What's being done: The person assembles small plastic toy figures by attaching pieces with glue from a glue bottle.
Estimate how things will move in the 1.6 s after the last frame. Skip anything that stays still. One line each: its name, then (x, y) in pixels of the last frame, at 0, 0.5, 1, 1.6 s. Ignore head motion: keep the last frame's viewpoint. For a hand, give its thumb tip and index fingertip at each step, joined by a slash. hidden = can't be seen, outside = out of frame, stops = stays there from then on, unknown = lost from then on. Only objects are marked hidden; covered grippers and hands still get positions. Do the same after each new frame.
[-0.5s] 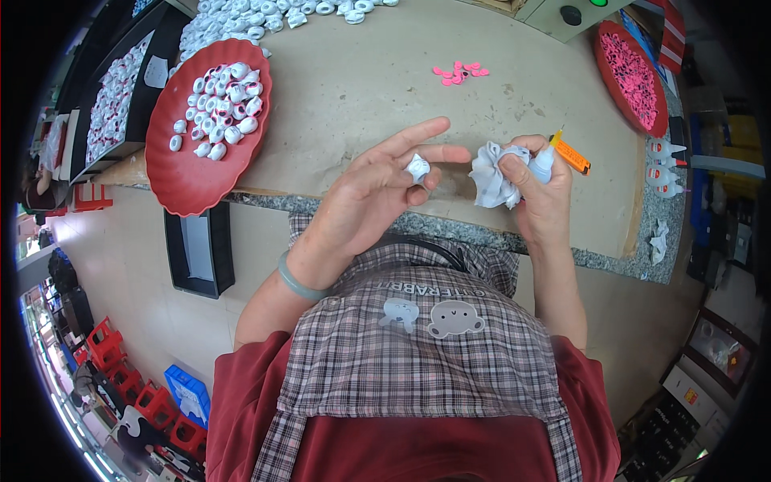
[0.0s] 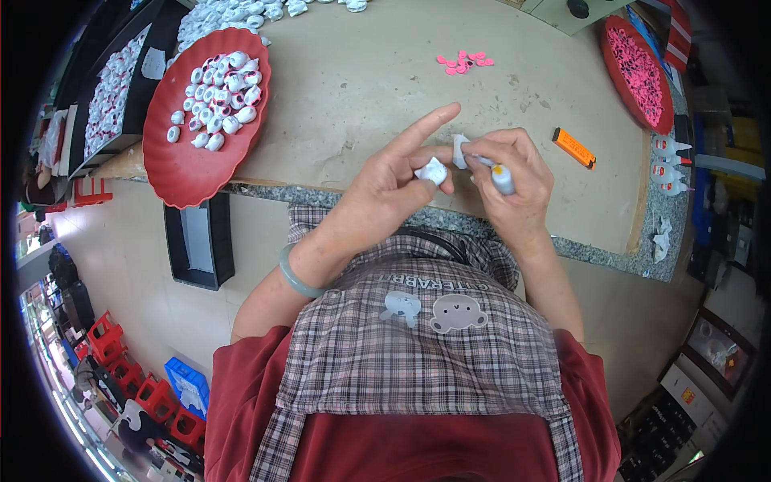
small white plastic toy figure: (432, 171) (437, 166) (441, 173) (456, 190)
crumpled white tissue: (464, 152) (486, 151) (568, 127) (554, 104)
white glue bottle with yellow tip: (501, 178) (545, 161) (613, 144) (588, 140)
left hand: (432, 191)/(452, 114) (434, 185)/(454, 108) (440, 184)/(459, 118) (459, 202)/(479, 145)
right hand: (479, 157)/(477, 144) (506, 144)/(511, 137) (579, 123)/(592, 120) (563, 111)/(563, 92)

